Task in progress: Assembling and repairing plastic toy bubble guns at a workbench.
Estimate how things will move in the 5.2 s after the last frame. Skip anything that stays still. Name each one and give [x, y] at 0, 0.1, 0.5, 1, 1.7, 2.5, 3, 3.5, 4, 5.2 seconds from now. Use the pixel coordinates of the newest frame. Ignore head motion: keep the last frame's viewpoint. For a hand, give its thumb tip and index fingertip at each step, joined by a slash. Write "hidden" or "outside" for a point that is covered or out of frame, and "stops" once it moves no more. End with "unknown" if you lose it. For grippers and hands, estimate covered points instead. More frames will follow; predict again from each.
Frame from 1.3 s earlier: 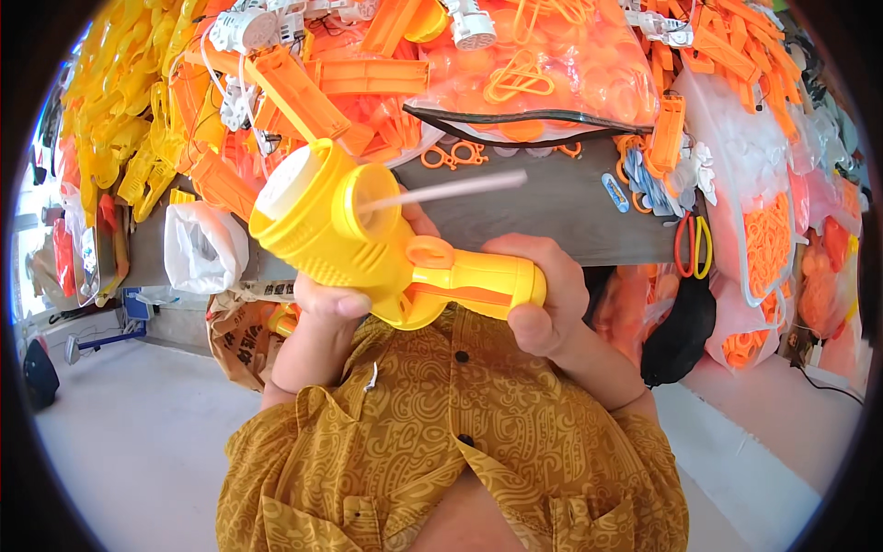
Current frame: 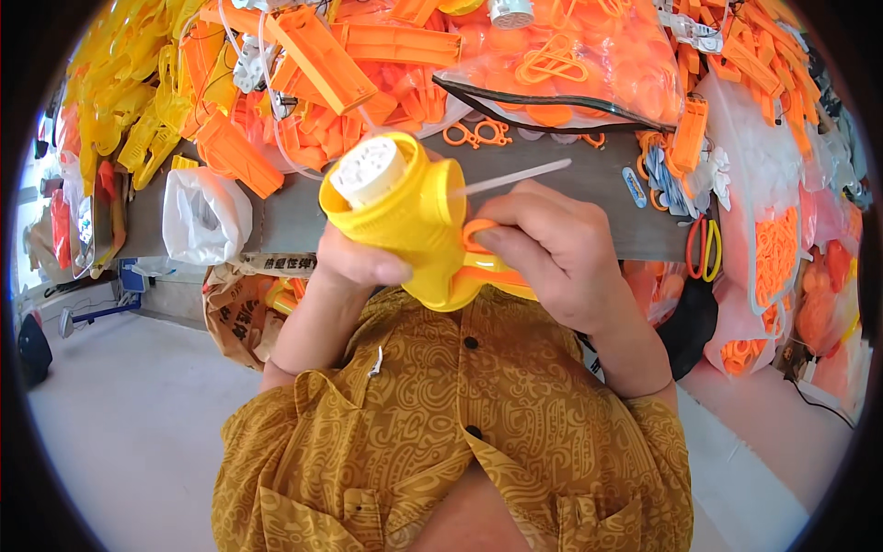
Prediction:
yellow toy bubble gun: [421, 235] [421, 248] [430, 261] [438, 291] [384, 271] [368, 283] [353, 283] [353, 296] [360, 272] [493, 256]
left hand: [396, 261]/[417, 165] [411, 297]/[410, 178] [422, 304]/[422, 183] [404, 341]/[448, 203] [358, 340]/[371, 189] [340, 379]/[297, 222] [294, 373]/[277, 209] [302, 388]/[294, 216] [290, 325]/[321, 189] [494, 244]/[532, 185]
right hand: [481, 242]/[481, 224] [490, 249]/[489, 238] [469, 292]/[502, 205] [448, 293]/[481, 239] [479, 299]/[489, 264] [474, 340]/[512, 259] [478, 394]/[480, 251] [467, 389]/[476, 291] [463, 375]/[479, 273] [533, 290]/[525, 175]

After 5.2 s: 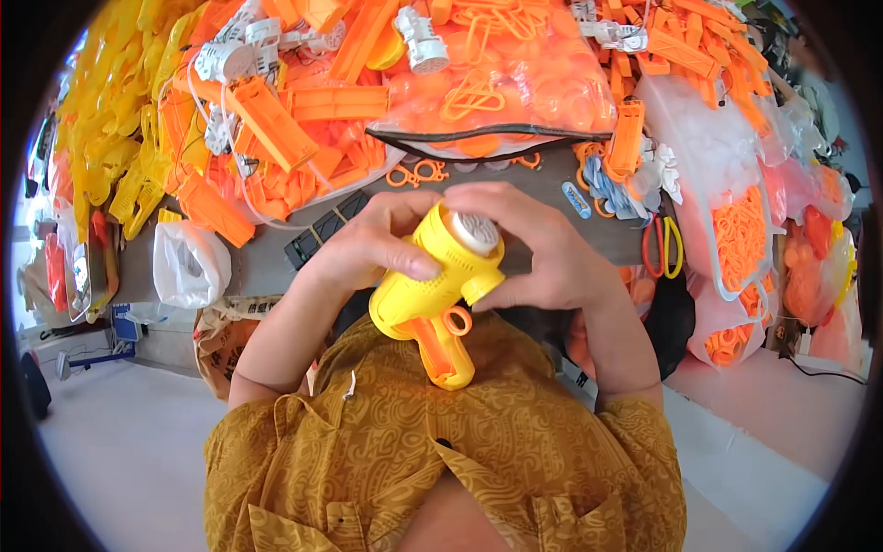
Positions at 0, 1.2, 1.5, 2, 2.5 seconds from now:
yellow toy bubble gun: [430, 283] [487, 278] [495, 286] [477, 233] [481, 240]
yellow gun shell half: hidden hidden hidden [425, 232] [321, 240]
left hand: [424, 272]/[465, 215] [479, 278]/[497, 236] [464, 282]/[491, 251] [428, 314]/[435, 295] [288, 286]/[281, 262]
right hand: [475, 311]/[450, 207] [508, 285]/[489, 220] [507, 283]/[500, 229] [523, 289]/[535, 227] [524, 263]/[536, 191]

